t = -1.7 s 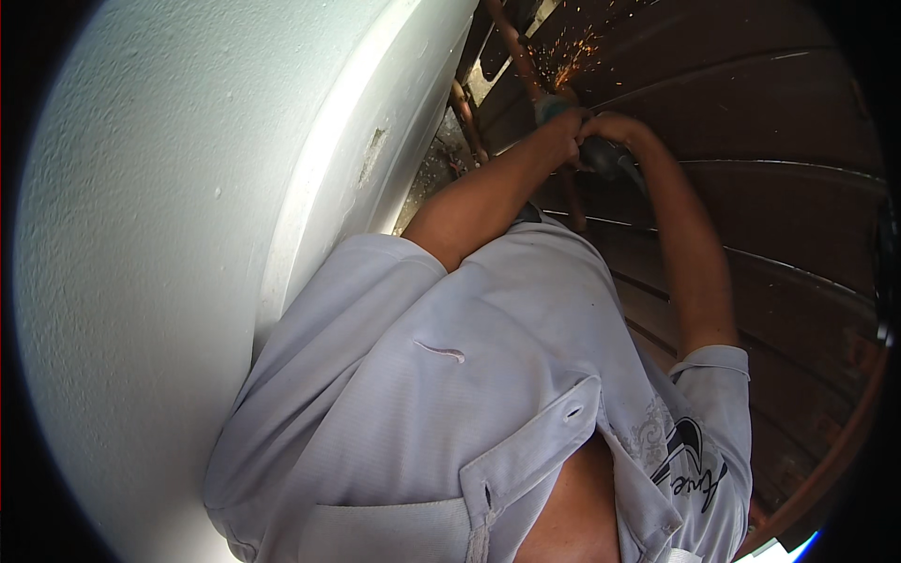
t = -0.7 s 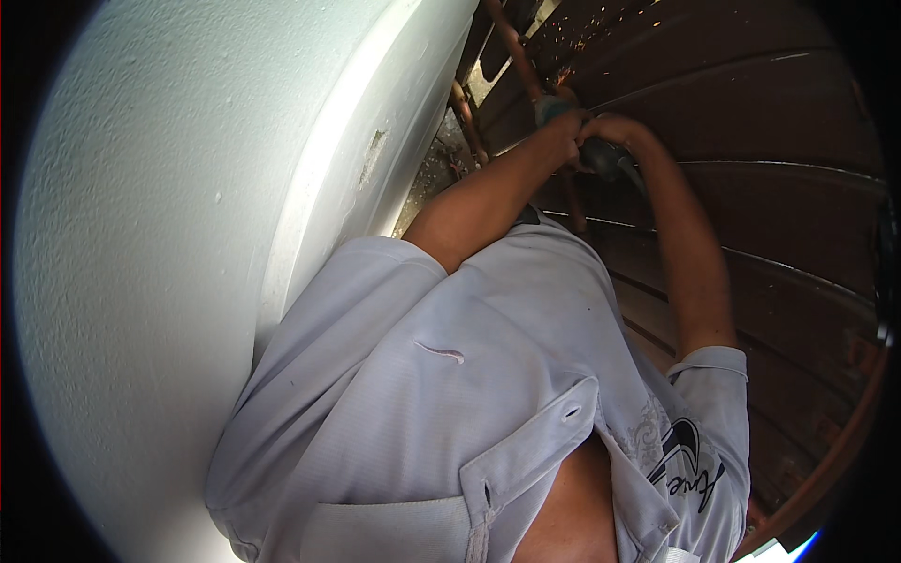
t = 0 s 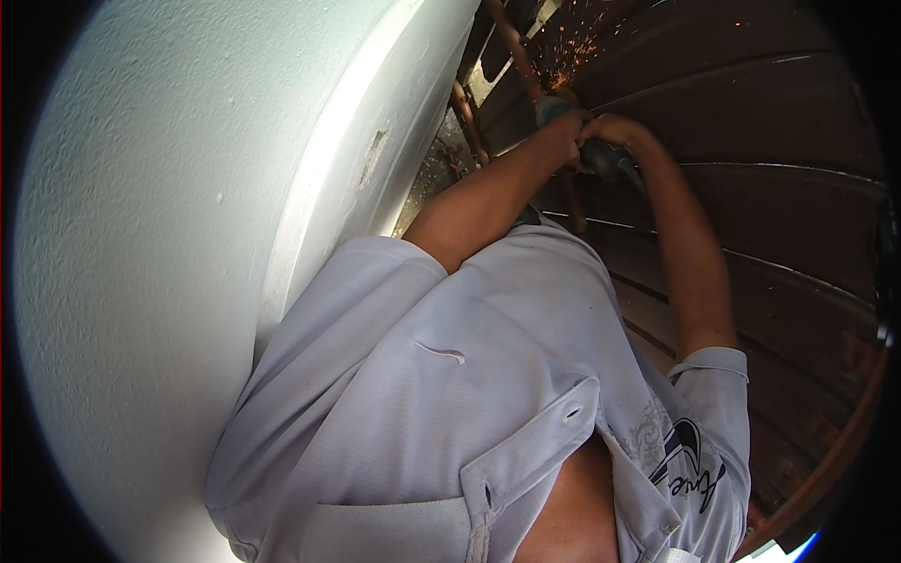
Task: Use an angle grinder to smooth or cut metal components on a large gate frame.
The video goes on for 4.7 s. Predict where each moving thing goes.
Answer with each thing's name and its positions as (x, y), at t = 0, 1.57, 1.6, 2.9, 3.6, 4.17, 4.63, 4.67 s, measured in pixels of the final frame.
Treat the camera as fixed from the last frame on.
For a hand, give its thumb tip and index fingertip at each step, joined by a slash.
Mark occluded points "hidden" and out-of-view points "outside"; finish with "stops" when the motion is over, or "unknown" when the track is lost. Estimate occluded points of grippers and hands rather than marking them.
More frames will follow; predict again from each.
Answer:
teal and black angle grinder: (584, 141) (587, 141) (587, 141) (521, 187) (524, 208) (515, 229) (505, 244) (506, 245)
left hand: (593, 117)/(596, 129) (596, 111)/(602, 126) (596, 112)/(602, 127) (523, 157)/(524, 161) (525, 176)/(524, 181) (504, 182)/(513, 192) (503, 257)/(511, 201) (504, 253)/(508, 198)
right hand: (578, 141)/(578, 142) (581, 141)/(581, 141) (582, 142)/(582, 141) (550, 248)/(559, 218) (558, 265)/(569, 240) (568, 273)/(573, 253) (571, 287)/(581, 280) (572, 284)/(580, 277)

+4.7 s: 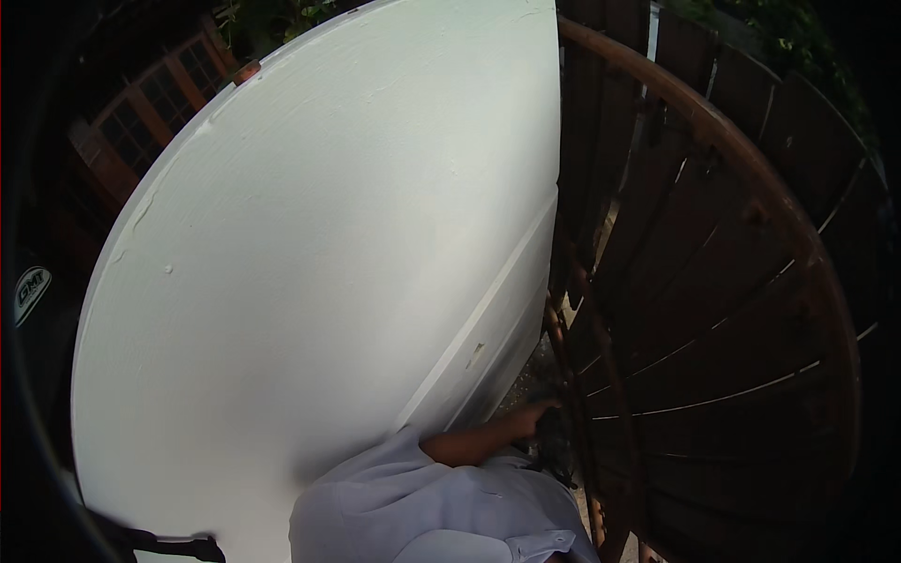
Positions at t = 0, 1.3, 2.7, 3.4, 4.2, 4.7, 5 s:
teal and black angle grinder: (553, 434) (535, 462) (514, 466) (511, 457) stops
hammer with orange and black handle: hidden hidden (546, 386) (547, 385) (549, 380) (580, 411) (603, 398)
left hand: (550, 438)/(562, 401) (544, 442)/(545, 450) (520, 455)/(519, 463) (520, 454)/(513, 462) (524, 450)/(518, 456) (525, 443)/(524, 450) (523, 441)/(523, 450)
right hand: (615, 482)/(624, 476) (584, 542)/(579, 541) (561, 440)/(559, 442) (548, 404)/(557, 396) (541, 401)/(549, 402) (565, 436)/(570, 442) (586, 411)/(588, 422)

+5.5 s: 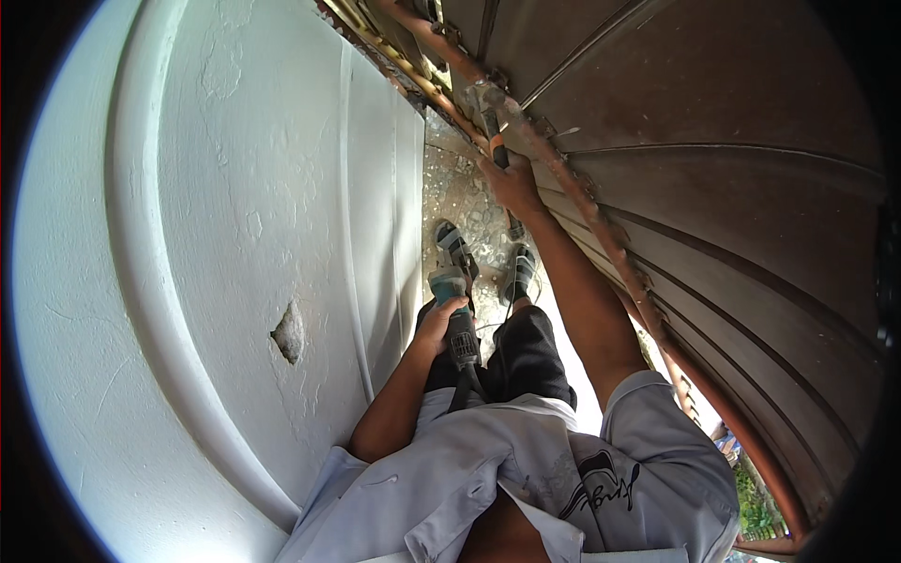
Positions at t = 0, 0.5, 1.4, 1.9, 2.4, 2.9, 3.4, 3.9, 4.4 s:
teal and black angle grinder: (456, 312) (457, 309) (454, 302) (454, 300) stops
hammer with orange and black handle: (498, 148) (506, 132) (477, 156) (484, 160) (467, 182) (501, 158) (511, 128) (487, 99) (513, 235)
right hand: (483, 158)/(493, 173) (494, 152)/(504, 165) (467, 171)/(480, 177) (472, 170)/(488, 177) (469, 195)/(484, 203) (494, 177)/(510, 186) (500, 139)/(498, 150) (480, 112)/(474, 122) (510, 234)/(517, 255)

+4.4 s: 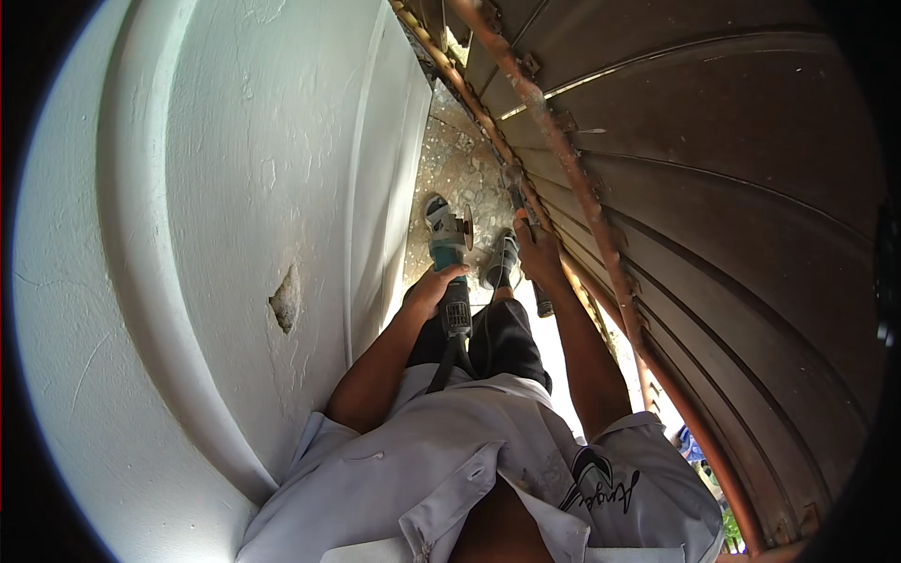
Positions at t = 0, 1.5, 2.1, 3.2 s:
teal and black angle grinder: (452, 274) (463, 280) (436, 280) (586, 287)
hammer with orange and black handle: (525, 225) (506, 227) (469, 226) hidden
left hand: (463, 268)/(461, 271) (449, 276)/(447, 283) (443, 270)/(445, 279) (567, 218)/(556, 145)
right hand: (515, 223)/(517, 244) (467, 237)/(468, 235) (458, 268)/(454, 274) (558, 310)/(579, 277)

